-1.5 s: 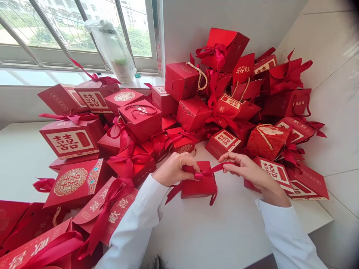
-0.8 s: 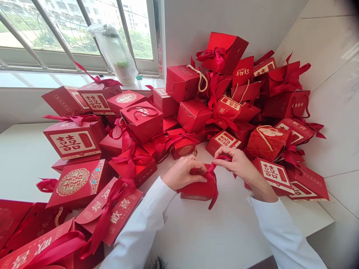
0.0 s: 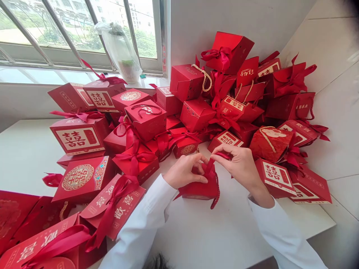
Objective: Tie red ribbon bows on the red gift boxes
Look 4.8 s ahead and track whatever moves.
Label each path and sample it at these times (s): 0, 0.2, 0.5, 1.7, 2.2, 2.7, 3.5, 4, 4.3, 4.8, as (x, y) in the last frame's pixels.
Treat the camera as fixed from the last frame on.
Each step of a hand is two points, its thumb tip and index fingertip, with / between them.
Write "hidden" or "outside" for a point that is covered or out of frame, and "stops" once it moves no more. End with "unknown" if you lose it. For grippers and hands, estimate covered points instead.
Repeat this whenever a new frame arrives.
red satin ribbon: (210, 167) (209, 168) (208, 171) (205, 164) (208, 173) (207, 172) (208, 172) (207, 171) (206, 168) (204, 171)
left hand: (209, 182)/(207, 168) (208, 180)/(204, 171) (206, 182)/(202, 181) (208, 176)/(205, 167) (203, 171)/(209, 171) (207, 171)/(205, 172) (204, 173)/(205, 174) (206, 173)/(206, 170) (206, 173)/(206, 165) (200, 165)/(204, 163)
right hand: (214, 154)/(214, 156) (215, 155)/(215, 153) (219, 155)/(218, 155) (202, 159)/(194, 159) (219, 191)/(205, 191) (212, 171)/(211, 169) (210, 166)/(212, 171) (210, 165)/(210, 167) (208, 175)/(211, 164) (209, 173)/(204, 162)

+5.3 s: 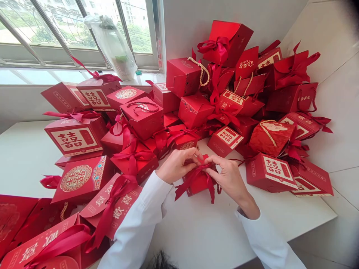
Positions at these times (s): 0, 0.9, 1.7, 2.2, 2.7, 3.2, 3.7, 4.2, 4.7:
red satin ribbon: (201, 168) (200, 173) (200, 175) (202, 173) (201, 174) (200, 174) (199, 173) (199, 173) (194, 174)
left hand: (196, 165)/(203, 163) (200, 166)/(202, 165) (199, 173)/(200, 164) (195, 172)/(199, 162) (201, 173)/(202, 162) (198, 172)/(200, 163) (191, 171)/(195, 164) (186, 176)/(191, 169) (190, 174)/(193, 169)
right hand: (204, 167)/(203, 168) (206, 169)/(205, 174) (206, 171)/(204, 175) (207, 170)/(206, 173) (206, 170)/(205, 175) (204, 173)/(204, 174) (209, 171)/(206, 172) (215, 169)/(207, 170) (198, 187)/(190, 187)

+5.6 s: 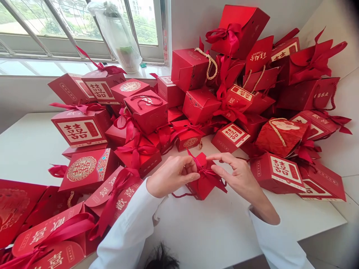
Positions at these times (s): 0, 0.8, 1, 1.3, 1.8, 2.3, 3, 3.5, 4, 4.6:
red satin ribbon: (202, 170) (205, 169) (206, 170) (206, 169) (205, 169) (204, 168) (208, 172) (207, 171) (207, 173) (205, 177)
left hand: (198, 175)/(195, 177) (196, 170)/(188, 176) (198, 171)/(188, 176) (197, 166)/(187, 174) (199, 161)/(190, 171) (201, 169)/(201, 171) (198, 175)/(197, 179) (191, 164)/(194, 167) (199, 156)/(200, 155) (195, 170)/(197, 174)
right hand: (212, 166)/(206, 160) (217, 163)/(220, 173) (217, 163)/(222, 174) (218, 162)/(220, 171) (217, 162)/(218, 171) (204, 171)/(202, 168) (210, 162)/(212, 167) (210, 169)/(210, 169) (212, 171)/(214, 173) (216, 178)/(216, 183)

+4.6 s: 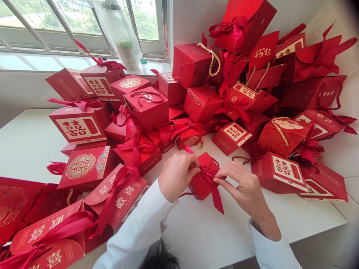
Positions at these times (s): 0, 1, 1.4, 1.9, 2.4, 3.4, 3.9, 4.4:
red satin ribbon: (206, 176) (209, 171) (208, 170) (212, 174) (214, 167) (208, 169) (206, 171) (205, 167)
left hand: (196, 169)/(197, 173) (202, 170)/(206, 172) (199, 169)/(203, 173) (202, 161)/(204, 165) (213, 160)/(217, 159) (194, 171)/(193, 179) (198, 171)/(195, 181) (195, 156)/(195, 164)
right hand: (217, 178)/(218, 182) (216, 163)/(206, 162) (243, 153)/(238, 154) (256, 183)/(255, 187) (212, 173)/(212, 166) (217, 166)/(215, 168) (213, 169)/(213, 173) (213, 167)/(215, 174)

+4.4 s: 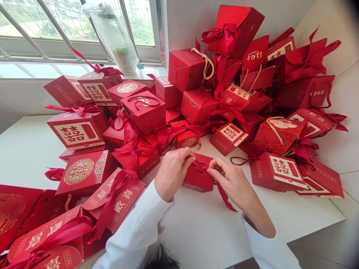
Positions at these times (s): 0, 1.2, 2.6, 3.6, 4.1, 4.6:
small red gift box: (199, 173) (197, 172) (200, 180) (207, 188) (207, 189) (208, 191)
red satin ribbon: (202, 168) (201, 169) (201, 176) (208, 184) (207, 185) (213, 186)
left hand: (192, 157)/(192, 166) (189, 167)/(186, 172) (187, 172)/(180, 180) (192, 181)/(185, 189) (191, 184)/(185, 192) (209, 198)/(212, 200)
right hand: (210, 168)/(212, 175) (213, 174)/(211, 160) (216, 174)/(222, 180) (221, 184)/(232, 193) (217, 186)/(225, 193) (216, 184)/(223, 190)

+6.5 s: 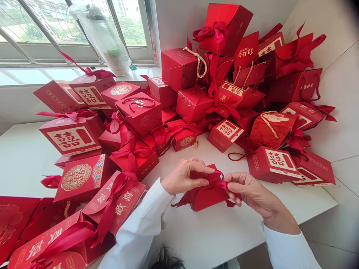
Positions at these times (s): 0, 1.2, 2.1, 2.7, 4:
red satin ribbon: (217, 180) (216, 176) (219, 169) (213, 173) (210, 182)
left hand: (210, 183)/(217, 177) (215, 188)/(209, 169) (211, 190)/(216, 172) (212, 186)/(206, 184) (205, 177)/(208, 180)
right hand: (224, 184)/(226, 189) (221, 172)/(211, 170) (230, 157)/(224, 161) (220, 164)/(217, 169) (217, 171)/(219, 173)

